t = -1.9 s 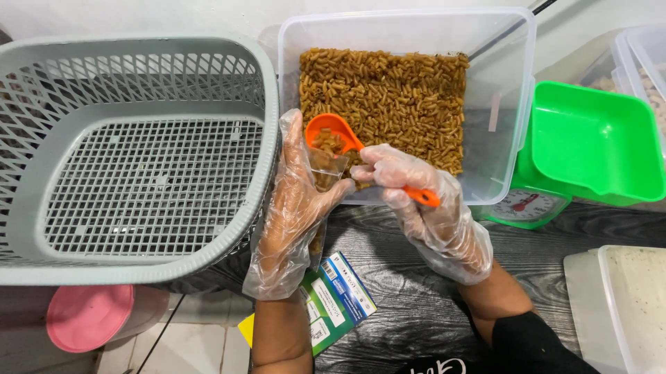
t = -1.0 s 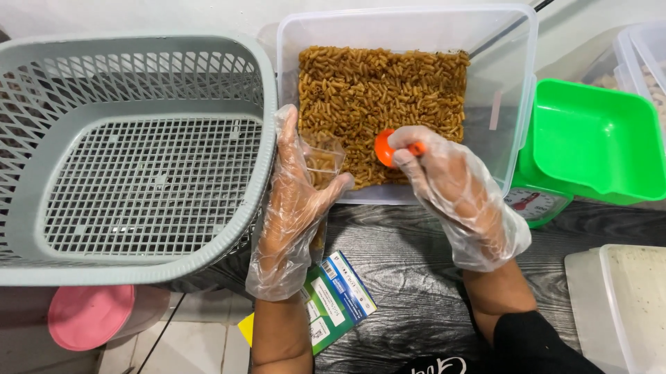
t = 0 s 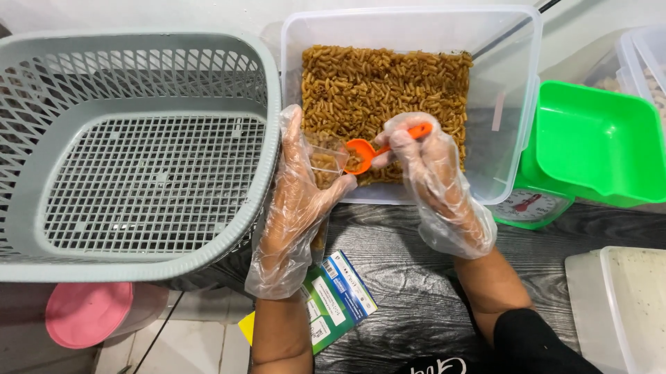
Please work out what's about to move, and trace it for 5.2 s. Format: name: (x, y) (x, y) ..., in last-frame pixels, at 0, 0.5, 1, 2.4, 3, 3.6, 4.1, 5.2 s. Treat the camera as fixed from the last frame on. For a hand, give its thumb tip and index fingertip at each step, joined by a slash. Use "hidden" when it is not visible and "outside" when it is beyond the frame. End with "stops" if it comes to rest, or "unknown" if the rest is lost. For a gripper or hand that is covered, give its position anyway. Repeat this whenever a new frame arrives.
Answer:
orange plastic scoop: (377, 152) (387, 136) (358, 148) (396, 160) (364, 153) (376, 142) (382, 139) (423, 137)
left hand: (363, 172)/(297, 98) (367, 176)/(304, 102) (362, 176)/(303, 102) (356, 184)/(302, 110) (350, 169)/(288, 110) (349, 175)/(290, 109) (360, 179)/(304, 111) (353, 176)/(293, 110)
right hand: (395, 127)/(391, 133) (435, 144)/(427, 131) (387, 194)/(376, 171) (393, 145)/(392, 148) (373, 142)/(370, 145) (411, 125)/(403, 121) (429, 164)/(415, 150) (434, 134)/(429, 127)

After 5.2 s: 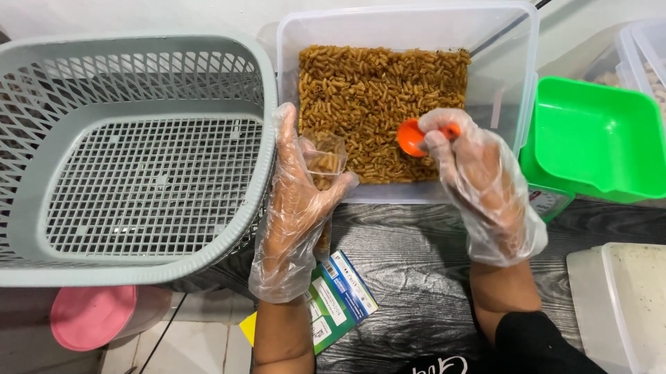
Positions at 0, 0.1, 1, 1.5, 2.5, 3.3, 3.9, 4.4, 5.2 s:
orange plastic scoop: (420, 136) (435, 145) (394, 152) (406, 131) (390, 133) (380, 160) (353, 150) (354, 146) (371, 144)
left hand: (351, 176)/(290, 110) (351, 176)/(290, 110) (351, 177)/(294, 110) (358, 183)/(308, 114) (360, 181)/(303, 112) (355, 178)/(297, 112) stops
right hand: (431, 132)/(427, 125) (438, 126)/(435, 127) (399, 128)/(395, 133) (445, 130)/(436, 121) (433, 199)/(415, 178) (376, 146)/(380, 149) (358, 155)/(357, 152) (373, 138)/(369, 136) (416, 181)/(406, 167)

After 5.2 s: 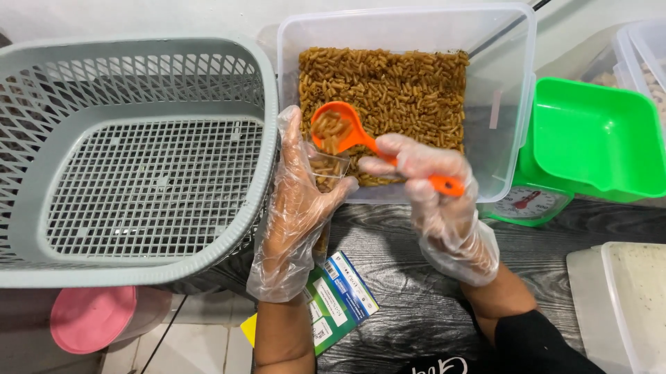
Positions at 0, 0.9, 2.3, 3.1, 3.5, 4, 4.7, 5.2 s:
orange plastic scoop: (369, 144) (423, 109) (396, 184) (419, 202) stops
clear zip bag of macaroni snacks: (326, 192) (324, 212) (337, 205) (358, 189) (366, 181) (365, 188) (388, 232) (411, 242)
left hand: (355, 178)/(295, 111) (355, 227)/(282, 120) (362, 190)/(254, 114) (360, 193)/(269, 102) (270, 223)/(230, 109) (149, 341)/(137, 334) (413, 257)/(381, 192) (435, 261)/(406, 210)
right hand: (414, 180)/(404, 167) (462, 162)/(453, 149) (381, 218)/(368, 188) (372, 227)/(374, 154) (373, 229)/(364, 164) (373, 248)/(368, 167) (386, 262)/(369, 243) (435, 260)/(419, 220)

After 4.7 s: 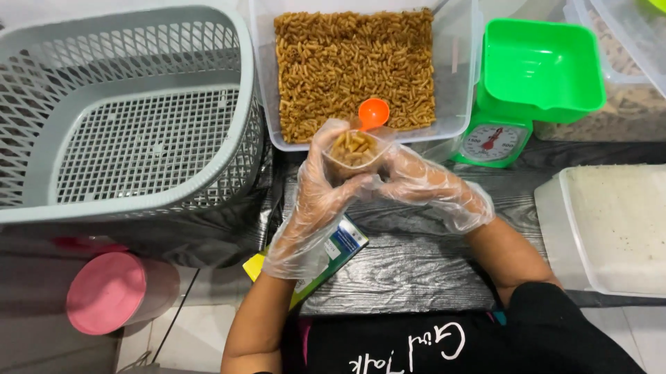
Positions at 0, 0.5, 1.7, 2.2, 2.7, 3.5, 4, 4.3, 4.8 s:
clear zip bag of macaroni snacks: (356, 158) (384, 176) (389, 161) (386, 160) (386, 158) (391, 158) (387, 161) stops
left hand: (380, 180)/(349, 125) (408, 194)/(380, 152) (351, 202)/(344, 201) (359, 201)/(351, 203) (351, 201)/(346, 205) (349, 205)/(343, 198) (352, 203)/(349, 210) (350, 206)/(345, 199) (352, 210)/(346, 204)
right hand: (355, 183)/(339, 166) (403, 186)/(388, 154) (422, 148)/(428, 154) (419, 143)/(427, 151) (417, 139)/(424, 147) (426, 133)/(422, 130) (426, 139)/(424, 141) (430, 133)/(429, 144) (440, 135)/(432, 135)

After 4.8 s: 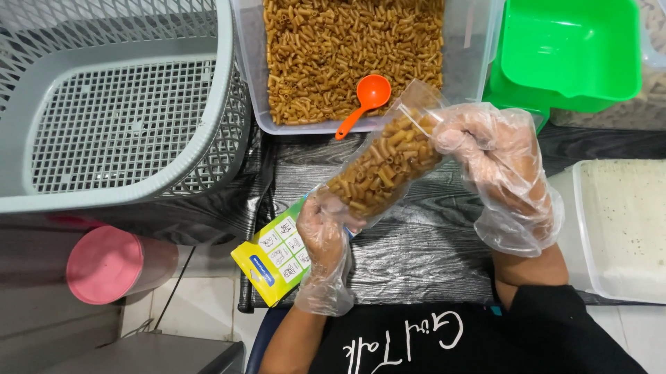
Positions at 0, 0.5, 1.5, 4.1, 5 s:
clear zip bag of macaroni snacks: (384, 159) (392, 172) (372, 179) (384, 126) (386, 164)
left hand: (343, 204)/(337, 196) (352, 202)/(353, 190) (384, 200)/(359, 155) (427, 101)/(410, 94) (394, 177)/(388, 139)
right hand: (442, 132)/(434, 129) (440, 154)/(436, 166) (398, 180)/(388, 156) (393, 99)/(398, 106) (406, 158)/(388, 143)

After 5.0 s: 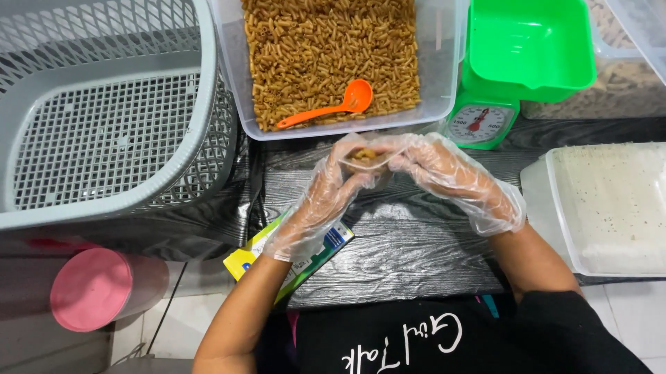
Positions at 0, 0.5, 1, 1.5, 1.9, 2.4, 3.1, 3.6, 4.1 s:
clear zip bag of macaroni snacks: (366, 163) (368, 170) (372, 177) (375, 160) (374, 154) (371, 155) (370, 157) (367, 175) (367, 180)
left hand: (375, 175)/(367, 139) (371, 195)/(361, 148) (391, 200)/(372, 160) (408, 140)/(404, 138) (406, 126)/(403, 123) (403, 128)/(390, 123) (393, 174)/(381, 134) (369, 201)/(363, 148) (352, 185)/(345, 179)
right hand: (384, 156)/(366, 143) (381, 184)/(368, 159) (364, 176)/(351, 160) (364, 136)/(361, 139) (358, 121)/(361, 131) (364, 118)/(362, 126) (367, 166)/(374, 167) (395, 183)/(376, 155) (393, 176)/(389, 168)

